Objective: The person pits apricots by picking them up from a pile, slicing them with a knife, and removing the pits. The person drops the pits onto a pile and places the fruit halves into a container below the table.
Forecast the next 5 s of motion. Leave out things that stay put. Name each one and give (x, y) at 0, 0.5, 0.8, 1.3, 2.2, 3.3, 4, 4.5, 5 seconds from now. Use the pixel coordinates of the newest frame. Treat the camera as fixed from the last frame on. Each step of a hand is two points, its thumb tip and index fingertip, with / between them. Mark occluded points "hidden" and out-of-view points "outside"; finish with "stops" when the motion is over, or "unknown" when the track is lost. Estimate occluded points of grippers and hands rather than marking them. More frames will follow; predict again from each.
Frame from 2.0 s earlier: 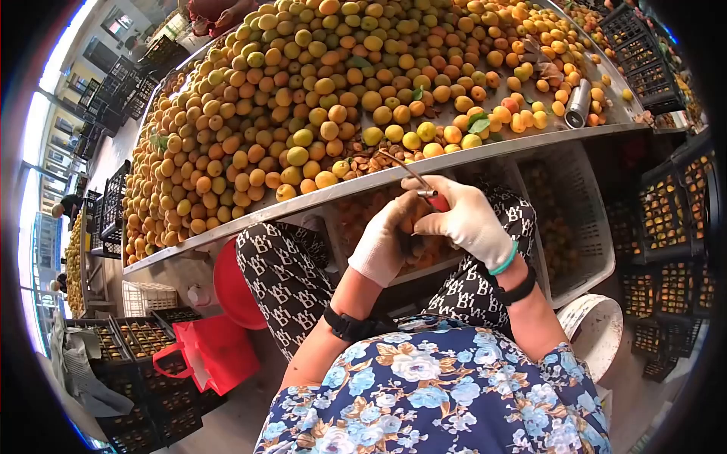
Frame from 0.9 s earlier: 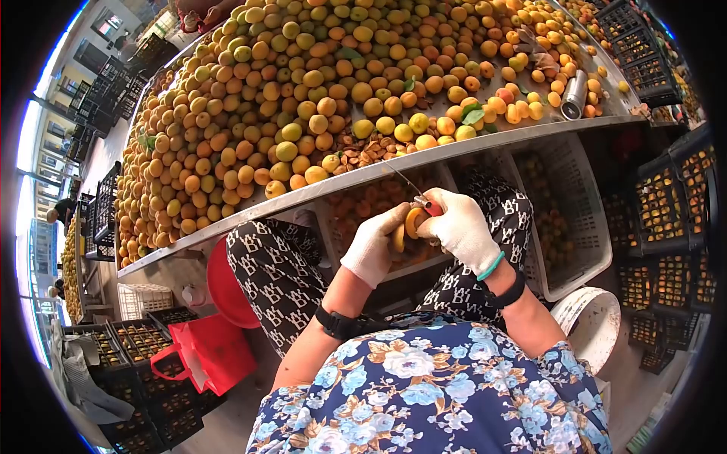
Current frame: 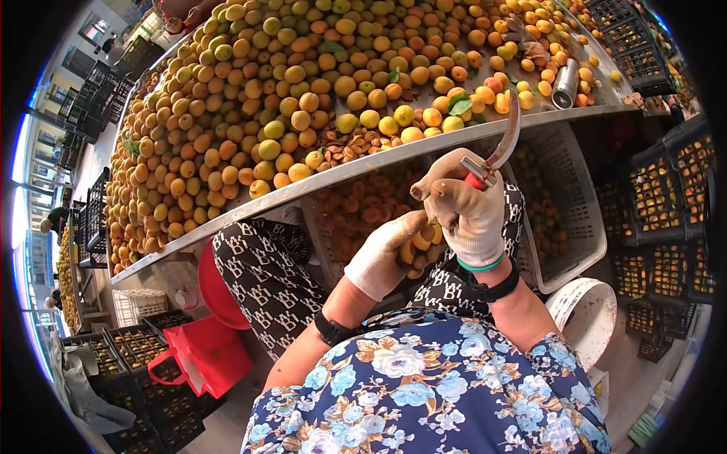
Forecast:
curved knife with red handle: (486, 166) (483, 150) (471, 151) (458, 129) (337, 90) (337, 159) (381, 224) (381, 214) (380, 209)
yellow-orange apricot: (421, 237) (421, 239) (414, 236) (393, 222) (352, 212) hidden hidden hidden hidden
yellow-green apricot: hidden hidden hidden hidden hidden (329, 188) (339, 200) (349, 193) (353, 187)
left hand: (412, 213)/(435, 228) (414, 213)/(427, 233) (406, 209)/(420, 226) (383, 198)/(402, 211) (343, 202)/(355, 205) (322, 193)/(339, 173) (339, 216)/(348, 178) (346, 201)/(355, 168) (340, 182)/(362, 179)
right hand: (432, 182)/(429, 188) (455, 159)/(438, 174) (454, 150)/(437, 167) (421, 140)/(419, 152) (345, 109)/(351, 103) (338, 192)/(339, 171) (379, 242)/(382, 245) (377, 232)/(377, 233) (376, 227)/(373, 223)

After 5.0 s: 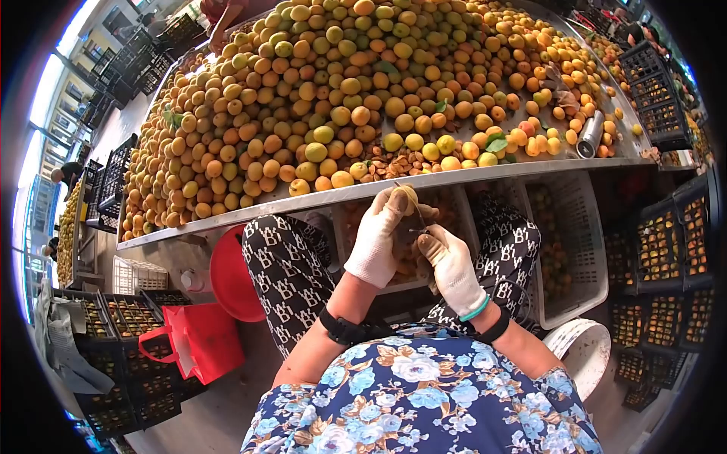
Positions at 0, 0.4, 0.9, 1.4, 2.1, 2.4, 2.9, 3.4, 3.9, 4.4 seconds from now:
curved knife with red handle: (423, 225) (424, 218) (424, 213) (422, 216) (415, 224) (417, 225) (420, 203) (429, 196) (429, 195) (441, 195)
yellow-green apricot: (404, 201) (412, 204) (417, 206) (416, 210) (407, 205) (405, 208) (418, 216) (420, 217) stops
left hand: (397, 194)/(412, 195) (407, 196)/(417, 189) (411, 197)/(424, 202) (408, 194)/(420, 206) (393, 183)/(416, 202) (393, 187)/(416, 204) (407, 192)/(435, 209) (414, 200)/(434, 208) (407, 206)/(424, 211) (414, 194)/(434, 208)
right hand: (418, 240)/(412, 237) (420, 230)/(415, 237) (422, 228)/(414, 229) (420, 231)/(412, 226) (409, 232)/(408, 245) (416, 234)/(416, 253) (412, 221)/(422, 195) (420, 205)/(428, 208) (423, 203)/(427, 213) (428, 211)/(422, 202)

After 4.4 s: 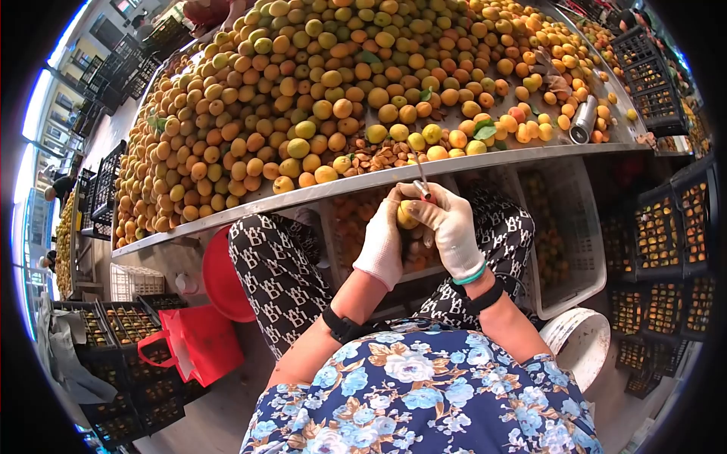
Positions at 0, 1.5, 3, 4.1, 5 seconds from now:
curved knife with red handle: (424, 187) (417, 237) (406, 226) (417, 185) (429, 182)
yellow-green apricot: (408, 215) (387, 204) (395, 208) hidden hidden
left hand: (397, 187)/(419, 200) (367, 180)/(402, 201) (381, 179)/(404, 203) (406, 195)/(426, 204) (406, 203)/(420, 216)
right hand: (411, 204)/(404, 195) (417, 248)/(413, 255) (406, 231)/(402, 248) (418, 200)/(423, 193) (420, 197)/(420, 197)

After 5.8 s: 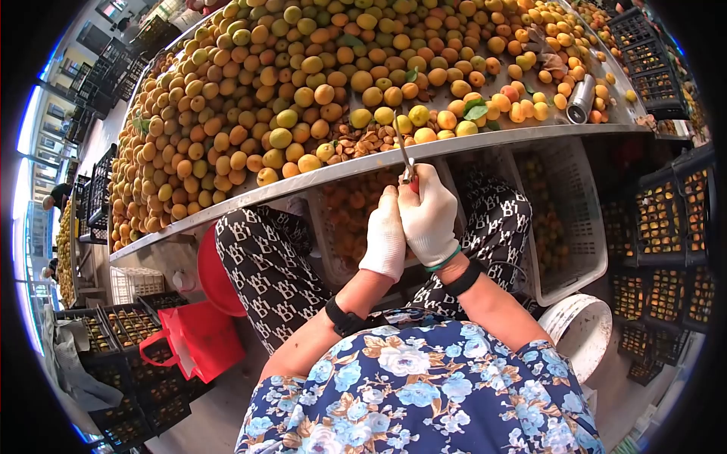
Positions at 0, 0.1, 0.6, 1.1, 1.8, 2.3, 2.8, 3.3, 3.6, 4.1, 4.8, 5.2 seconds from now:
curved knife with red handle: (409, 170) (411, 169) (436, 159) (447, 158) (496, 143) (485, 158) (458, 167) (468, 146) (464, 152) (394, 192) (382, 120) (339, 72)
yellow-green apricot: hidden hidden (407, 201) (407, 207) (402, 224) (412, 236) (408, 240) (409, 240) (407, 235) (382, 218) (354, 211) (360, 213)
left hand: (392, 187)/(406, 190) (393, 188)/(405, 197) (383, 181)/(406, 212) (382, 187)/(406, 198) (384, 181)/(425, 217) (404, 185)/(427, 226) (409, 199)/(418, 226) (406, 197)/(422, 221) (399, 194)/(419, 220) (367, 174)/(396, 207) (340, 173)/(368, 201) (350, 193)/(360, 195)
right hand: (406, 183)/(408, 177) (406, 183)/(408, 176) (421, 171)/(420, 169) (426, 175)/(425, 173) (471, 148)/(453, 160) (445, 170)/(427, 180) (416, 178)/(408, 187) (456, 147)/(438, 171) (453, 150)/(433, 168) (384, 214)/(388, 198) (378, 142)/(390, 135) (340, 95)/(347, 90)

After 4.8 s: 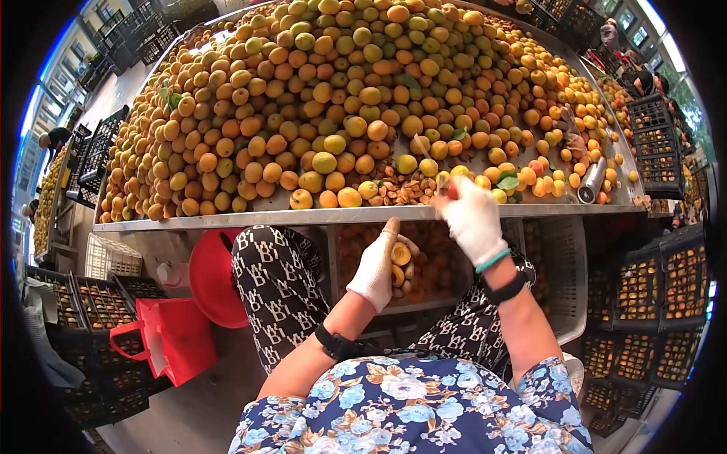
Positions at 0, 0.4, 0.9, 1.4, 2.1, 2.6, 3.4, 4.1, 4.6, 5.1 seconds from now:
curved knife with red handle: (443, 179) (404, 116) (400, 120) (432, 223) (458, 277) (465, 266) (457, 255) (432, 244) stops
orange apricot: hidden hidden (383, 140) (402, 227) (413, 242) (413, 237) (413, 224) (413, 229) (417, 229) (421, 228)
left hand: (394, 220)/(412, 252) (383, 235)/(391, 238) (389, 220)/(402, 235) (407, 237)/(403, 219) (428, 264)/(420, 224) (424, 258)/(419, 221) (422, 238)/(416, 203) (414, 221)/(426, 222) (406, 212)/(429, 220) (412, 213)/(428, 213)
right hand: (435, 199)/(446, 195) (399, 138)/(406, 135) (388, 162)/(381, 130) (417, 248)/(421, 209) (462, 288)/(454, 288) (470, 277)/(469, 284) (465, 262)/(446, 270) (435, 253)/(420, 261) (425, 253)/(413, 262) (429, 252)/(418, 261)

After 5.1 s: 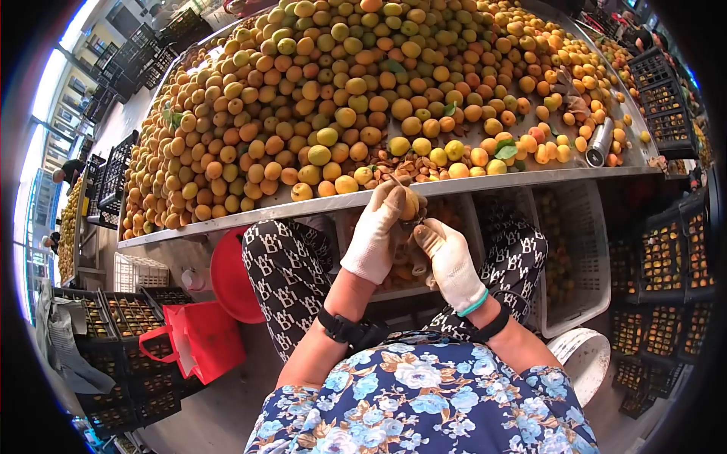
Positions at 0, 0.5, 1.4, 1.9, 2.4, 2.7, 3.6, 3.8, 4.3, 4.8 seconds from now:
curved knife with red handle: (418, 217) (418, 233) (420, 231) (413, 235) (413, 228) (409, 231) (417, 237) (457, 211) (475, 203) (456, 210)
orange apricot: (406, 203) (394, 203) (402, 212) (395, 209) (408, 212) (404, 215) (398, 209) (397, 213) (432, 222) (430, 232)
left hand: (391, 188)/(414, 188) (378, 186)/(409, 195) (385, 189)/(406, 196) (380, 182)/(406, 204) (397, 186)/(416, 204) (394, 189)/(409, 202) (386, 183)/(405, 200) (390, 187)/(412, 206) (412, 204)/(431, 205) (424, 214)/(439, 225)
right hand: (415, 226)/(409, 237) (414, 240)/(407, 248) (419, 241)/(411, 252) (411, 249)/(404, 259) (408, 238)/(409, 237) (406, 240)/(410, 238) (417, 243)/(413, 262) (436, 233)/(440, 229) (462, 226)/(443, 207) (445, 235)/(432, 219)

